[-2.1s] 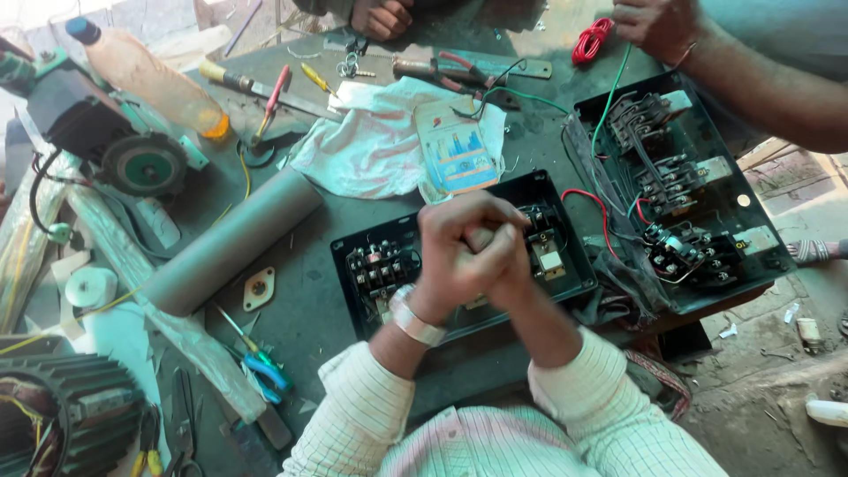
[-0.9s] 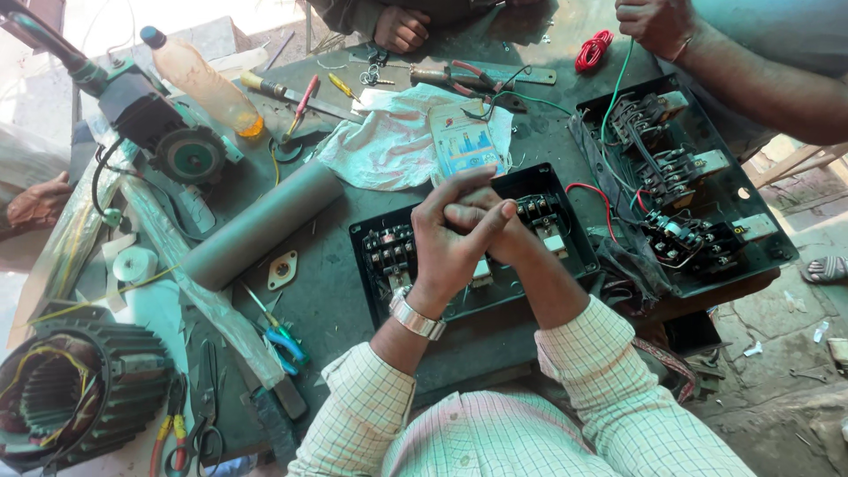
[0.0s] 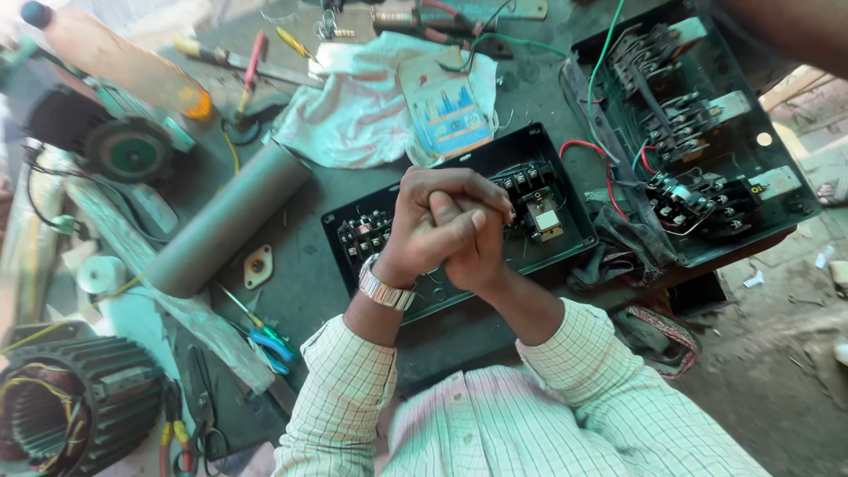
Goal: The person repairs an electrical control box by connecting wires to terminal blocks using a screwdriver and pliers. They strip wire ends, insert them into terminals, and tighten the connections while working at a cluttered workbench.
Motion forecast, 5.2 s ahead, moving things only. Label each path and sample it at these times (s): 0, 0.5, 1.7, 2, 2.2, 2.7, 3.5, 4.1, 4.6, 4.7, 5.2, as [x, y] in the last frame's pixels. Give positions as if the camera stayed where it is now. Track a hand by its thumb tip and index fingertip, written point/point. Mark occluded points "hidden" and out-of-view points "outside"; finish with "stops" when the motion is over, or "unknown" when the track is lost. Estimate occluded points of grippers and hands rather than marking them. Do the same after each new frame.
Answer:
green-handled screwdriver: hidden [608, 225] [569, 193] [564, 190] [572, 188] [575, 191] [577, 189] [568, 190] stops
left hand: [476, 219]/[496, 202] [529, 234]/[515, 194] [542, 243]/[538, 194] [544, 246]/[537, 193] [545, 244]/[538, 191] stops
right hand: [447, 214]/[451, 215] [736, 189]/[680, 221] [615, 135]/[610, 171] [615, 147]/[584, 162] [599, 166]/[591, 136] [603, 180]/[599, 149] [588, 179]/[588, 141] [587, 174]/[584, 139] [584, 170]/[584, 137] [578, 171]/[579, 132] [582, 176]/[583, 147]

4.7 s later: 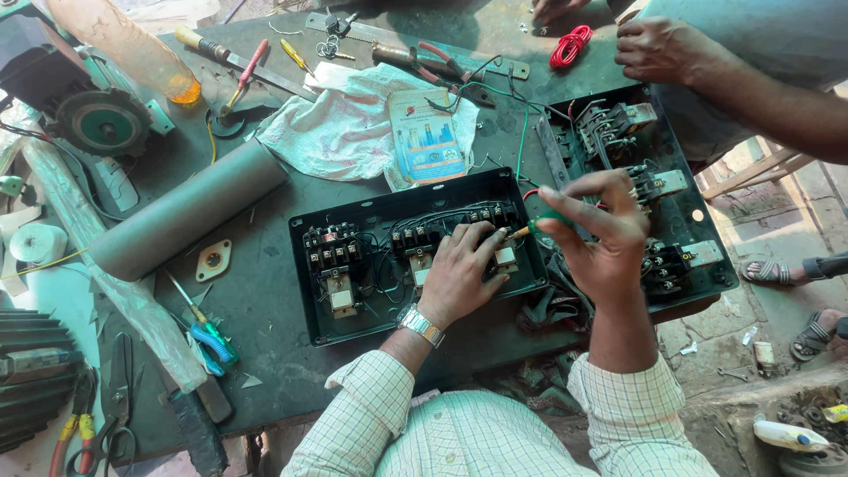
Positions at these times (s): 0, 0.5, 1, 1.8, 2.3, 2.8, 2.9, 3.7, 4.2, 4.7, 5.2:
left hand: [504, 276]/[503, 228] [503, 277]/[502, 227] [503, 279]/[501, 229] [502, 279]/[501, 229] [503, 278]/[501, 229] [503, 282]/[495, 225] [503, 282]/[495, 226] [512, 273]/[484, 207] [595, 241]/[586, 204] [572, 222]/[583, 208] [586, 220]/[597, 223]
right hand: [537, 214]/[542, 180] [540, 220]/[544, 194] [548, 215]/[539, 186] [533, 204]/[529, 189] [571, 231]/[569, 241] [553, 218]/[562, 246] [555, 217]/[561, 246] [524, 235]/[506, 249] [530, 227]/[517, 197] [546, 240]/[515, 227] [545, 211]/[543, 189]

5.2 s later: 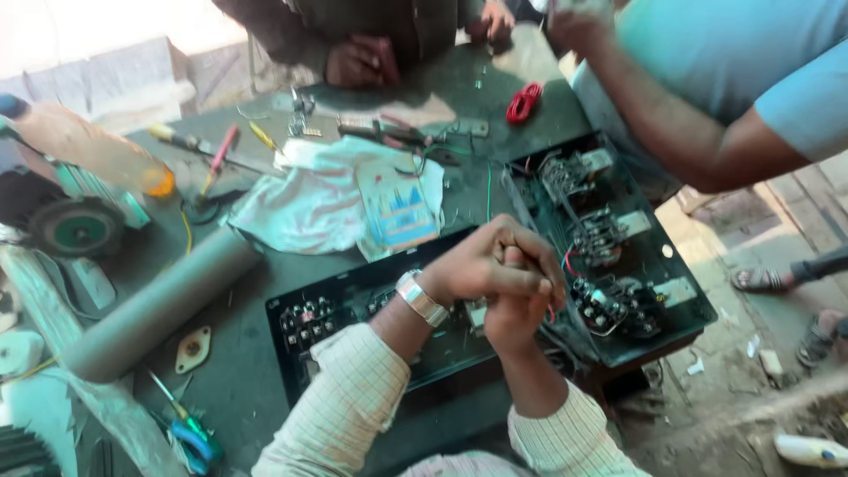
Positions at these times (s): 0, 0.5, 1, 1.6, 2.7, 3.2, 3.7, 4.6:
black control box with three contactors: [391, 311] [391, 311] [391, 311] [391, 311] [391, 311] [391, 311] [391, 311] [416, 323]
green-handled screwdriver: hidden hidden hidden hidden hidden hidden [546, 340] [455, 364]
left hand: [544, 292]/[557, 291] [531, 292]/[519, 241] [531, 280]/[528, 257] [520, 302]/[531, 296] [522, 281]/[526, 259] [528, 296]/[540, 283] [288, 307]/[286, 308] [342, 419]/[351, 444]
right hand: [514, 270]/[509, 249] [532, 282]/[487, 291] [483, 277]/[472, 259] [485, 270]/[484, 255] [467, 278]/[465, 251] [481, 257]/[487, 245] [511, 322]/[512, 340] [436, 368]/[453, 347]

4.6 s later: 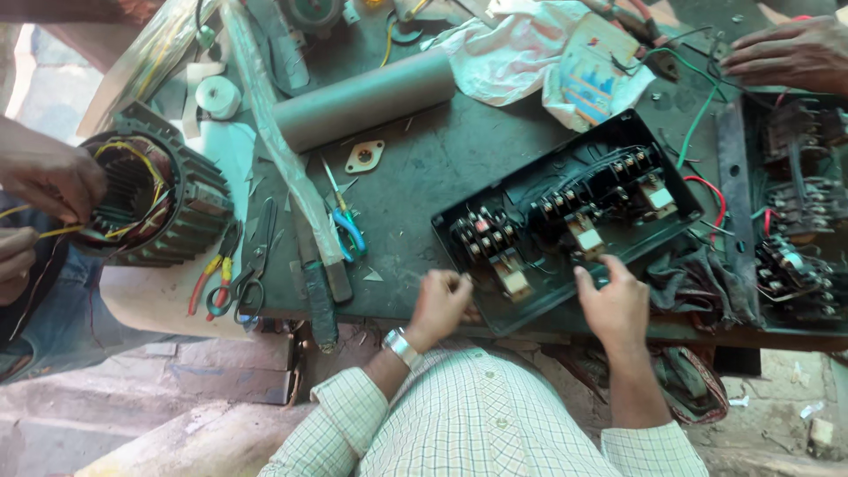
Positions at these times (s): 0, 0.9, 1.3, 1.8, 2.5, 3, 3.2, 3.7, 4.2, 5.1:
green-handled screwdriver: [596, 272] [601, 305] [624, 291] [621, 295] [625, 296] [626, 295] [626, 295] [627, 296] [624, 295] [650, 294]
left hand: [472, 275]/[472, 299] [457, 234]/[442, 242] [464, 276]/[448, 281] [469, 268]/[468, 267] [464, 285]/[461, 282] [475, 256]/[477, 256] [477, 254]/[480, 254] [480, 266]/[484, 262] [466, 272]/[485, 257] [461, 273]/[464, 260]
right hand: [578, 267]/[599, 257] [581, 296]/[616, 259] [606, 284]/[625, 247] [606, 288]/[625, 246] [609, 288]/[625, 247] [610, 289]/[626, 245] [610, 288]/[627, 245] [611, 289]/[627, 247] [608, 287]/[626, 250] [612, 271]/[619, 254]

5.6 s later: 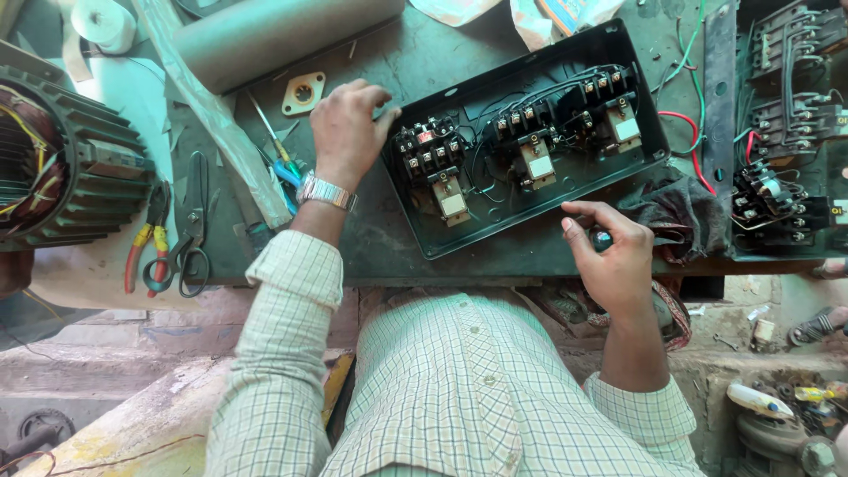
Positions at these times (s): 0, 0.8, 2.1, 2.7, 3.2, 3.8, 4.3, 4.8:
green-handled screwdriver: [600, 240] [560, 186] [517, 151] [641, 222] [596, 202] stops
left hand: [395, 106]/[387, 101] [480, 152]/[476, 142] [482, 136]/[481, 128] [499, 149]/[501, 137] [403, 160]/[397, 149] [331, 213]/[326, 210] [418, 225]/[397, 189] [418, 220]/[392, 176]
right hand: [566, 221]/[566, 204] [526, 173]/[526, 140] [486, 141]/[490, 131] [680, 165]/[706, 142] [631, 178]/[634, 175] [653, 161]/[661, 143] [567, 159]/[571, 149] outside

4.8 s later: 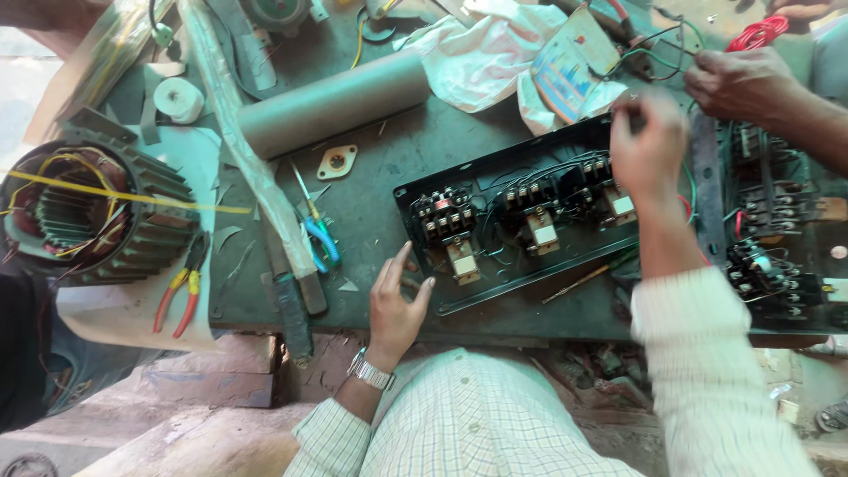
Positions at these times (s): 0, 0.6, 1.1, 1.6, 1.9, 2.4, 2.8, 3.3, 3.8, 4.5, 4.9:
red and black combination pliers: [625, 34] outside outside [569, 185] [540, 222] [621, 257] [596, 257] [587, 231] [586, 183] [579, 194] [579, 195]
left hand: [431, 282]/[410, 241] [431, 284]/[410, 249] [429, 284]/[410, 251] [503, 266]/[534, 261] [548, 302]/[544, 312] [510, 295]/[511, 288] [470, 206]/[461, 195] [513, 203]/[507, 199] [514, 205]/[512, 199] stops
right hand: [618, 100]/[610, 95] outside outside [616, 197]/[630, 197] [569, 282]/[579, 248] [588, 267]/[583, 253] [564, 284]/[561, 255] [597, 243]/[594, 206] [611, 179]/[596, 143] [597, 195]/[589, 161] [607, 194]/[596, 162]

